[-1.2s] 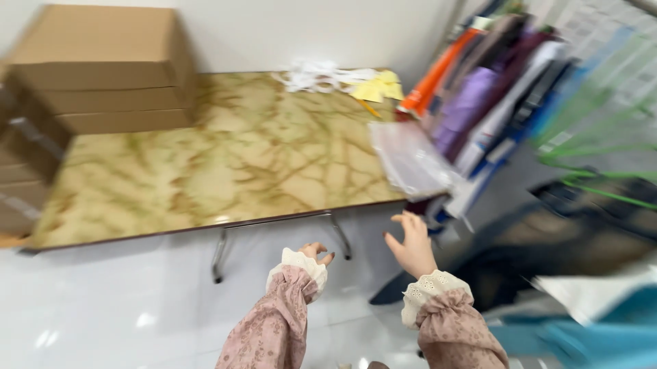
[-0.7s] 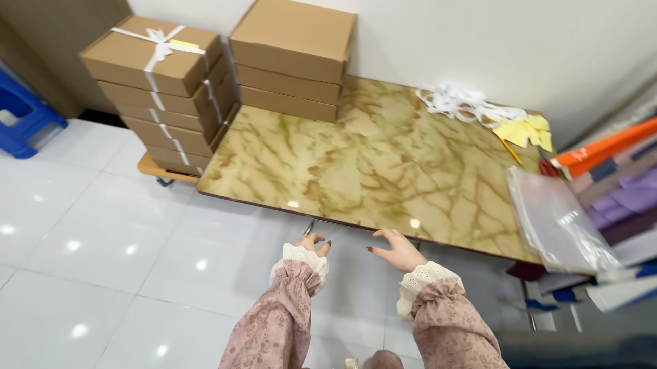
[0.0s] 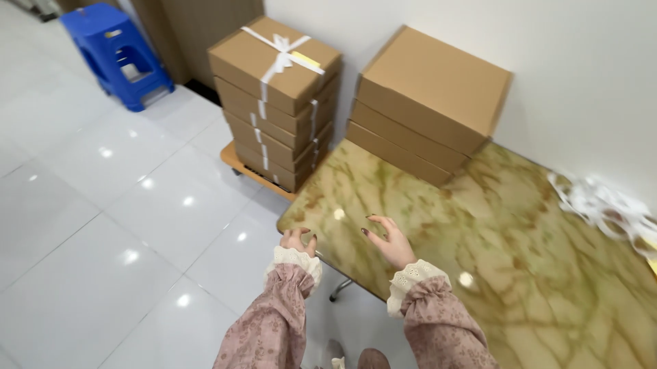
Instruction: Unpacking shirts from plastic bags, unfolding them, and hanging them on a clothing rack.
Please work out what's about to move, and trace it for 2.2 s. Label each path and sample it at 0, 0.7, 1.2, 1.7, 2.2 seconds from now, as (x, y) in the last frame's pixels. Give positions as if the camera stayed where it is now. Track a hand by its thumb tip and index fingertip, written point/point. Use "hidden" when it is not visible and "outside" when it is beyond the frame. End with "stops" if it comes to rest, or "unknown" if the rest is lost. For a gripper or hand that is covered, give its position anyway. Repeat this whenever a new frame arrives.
left hand: (314, 239)/(307, 234) (210, 150)/(203, 145) (201, 83)/(185, 74) (232, 46)/(216, 38) (249, 53)/(251, 58)
right hand: (366, 234)/(367, 219) (266, 128)/(282, 122) (273, 79)/(299, 82) (287, 45)/(311, 57) (287, 43)/(303, 54)

